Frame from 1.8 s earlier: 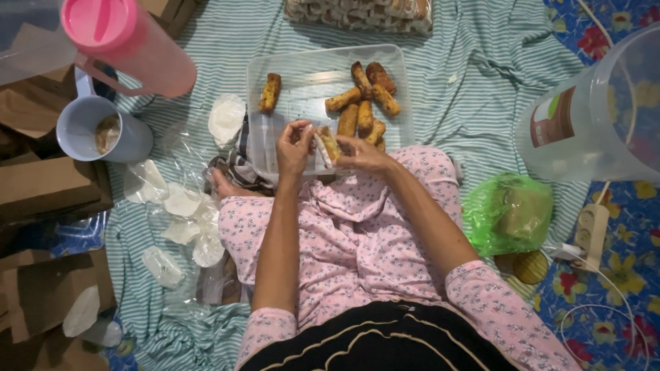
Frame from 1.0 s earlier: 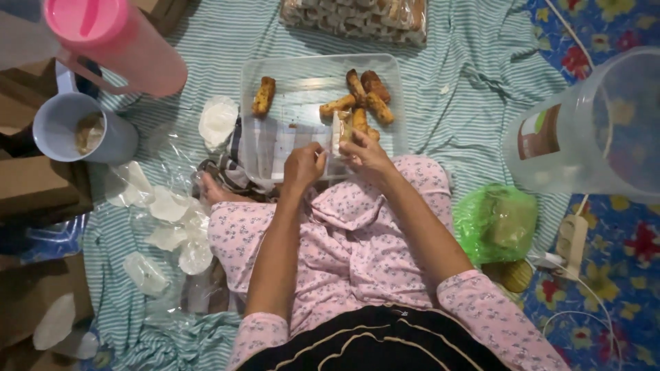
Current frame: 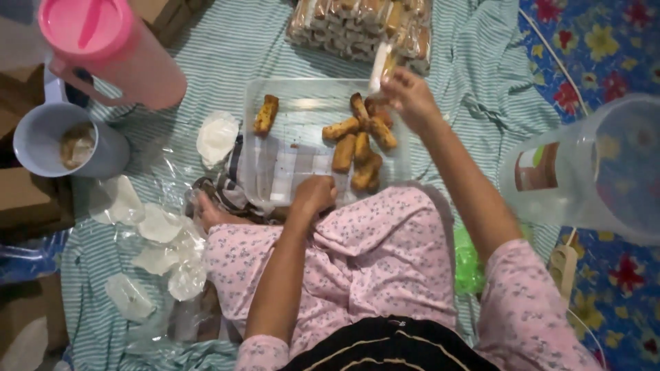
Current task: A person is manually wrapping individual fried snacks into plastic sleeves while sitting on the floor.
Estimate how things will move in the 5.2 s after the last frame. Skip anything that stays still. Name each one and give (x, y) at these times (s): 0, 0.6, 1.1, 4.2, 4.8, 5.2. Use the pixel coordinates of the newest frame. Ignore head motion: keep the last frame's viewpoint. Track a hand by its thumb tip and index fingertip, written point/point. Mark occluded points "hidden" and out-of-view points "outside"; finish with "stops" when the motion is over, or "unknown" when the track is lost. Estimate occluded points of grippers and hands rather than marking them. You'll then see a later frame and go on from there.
fried snack wrapped in plastic sleeve: (384, 68) outside outside (384, 27) stops
left hand: (332, 191)/(330, 193) (339, 194)/(336, 192) (339, 196)/(337, 192) (363, 185)/(373, 165) (316, 154)/(312, 134) (339, 158)/(342, 135)
right hand: (382, 80)/(383, 73) outside outside (380, 135)/(379, 123) (334, 180)/(332, 157) (344, 149)/(353, 128)

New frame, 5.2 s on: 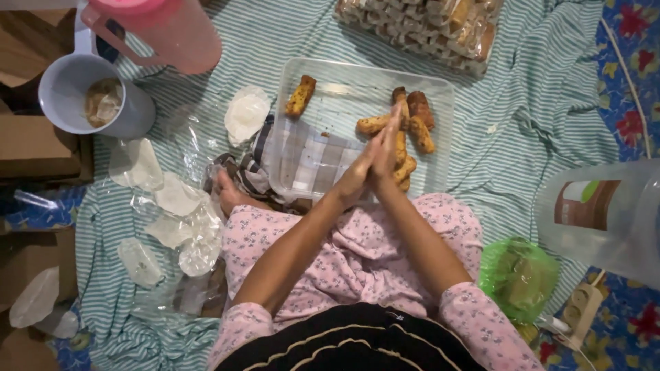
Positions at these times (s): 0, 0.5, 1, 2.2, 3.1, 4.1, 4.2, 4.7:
white oval paper liner: (246, 113) (246, 113) (246, 113) (354, 148) (341, 146) (342, 152) (342, 155) (339, 157)
white oval paper liner: hidden hidden hidden (356, 145) (370, 143) (392, 117) stops
left hand: (378, 143)/(386, 120) (336, 122)/(327, 99) (242, 117)/(224, 115) (334, 146)/(332, 140) (325, 144)/(324, 132) (320, 159)/(325, 158) (319, 163)/(324, 159) (328, 160)/(326, 152)
right hand: (381, 135)/(394, 114) (389, 123)/(379, 119) (449, 121)/(445, 120) (380, 135)/(383, 124) (394, 127)/(399, 124) (423, 119)/(426, 118) stops

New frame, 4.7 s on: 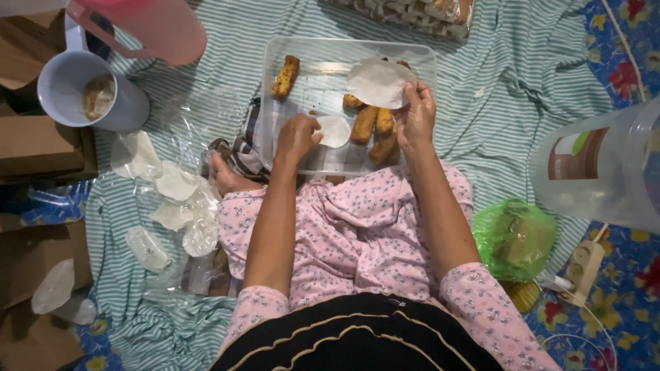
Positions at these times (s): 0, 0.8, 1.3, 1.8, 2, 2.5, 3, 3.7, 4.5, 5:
white oval paper liner: (332, 131) (320, 137) stops
white oval paper liner: (379, 82) (301, 72) stops
golden fried snack stick: hidden hidden (400, 107) (400, 101) (398, 98) hidden hidden (400, 107) (353, 100) (328, 118)
left hand: (321, 136)/(318, 128) (309, 108)/(303, 103) (312, 111)/(305, 99) (313, 112)/(309, 103) (314, 114)/(310, 104) (315, 116)/(312, 107) (316, 117)/(312, 108) (317, 118)/(313, 108) (327, 114)/(331, 113) (321, 117)/(314, 108)
right hand: (409, 82)/(413, 81) (397, 87)/(403, 83) (396, 108)/(404, 102) (409, 101)/(413, 92) (401, 108)/(409, 87) (398, 111)/(405, 88) (394, 103)/(402, 84) (399, 97)/(406, 88) (361, 95)/(373, 80) (339, 112)/(350, 108)

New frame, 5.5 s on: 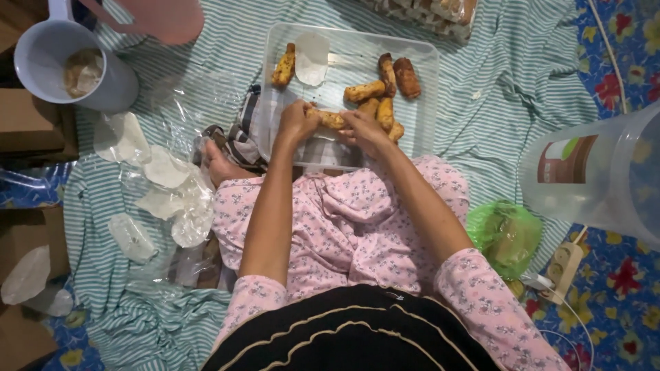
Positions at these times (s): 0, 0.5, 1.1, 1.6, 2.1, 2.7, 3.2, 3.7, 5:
left hand: (320, 118)/(312, 111) (319, 125)/(310, 117) (315, 124)/(310, 120) (311, 115)/(307, 113) (314, 112)/(310, 106) (316, 112)/(310, 107) (315, 108)/(312, 106) (315, 107)/(311, 106) (322, 101)/(321, 100)
right hand: (339, 109)/(344, 111) (344, 109)/(342, 118) (345, 107)/(343, 117) (342, 111)/(348, 100) (346, 107)/(350, 100) (346, 105)/(349, 97) (346, 105)/(348, 98) (345, 106)/(346, 98) (325, 211)/(364, 218)

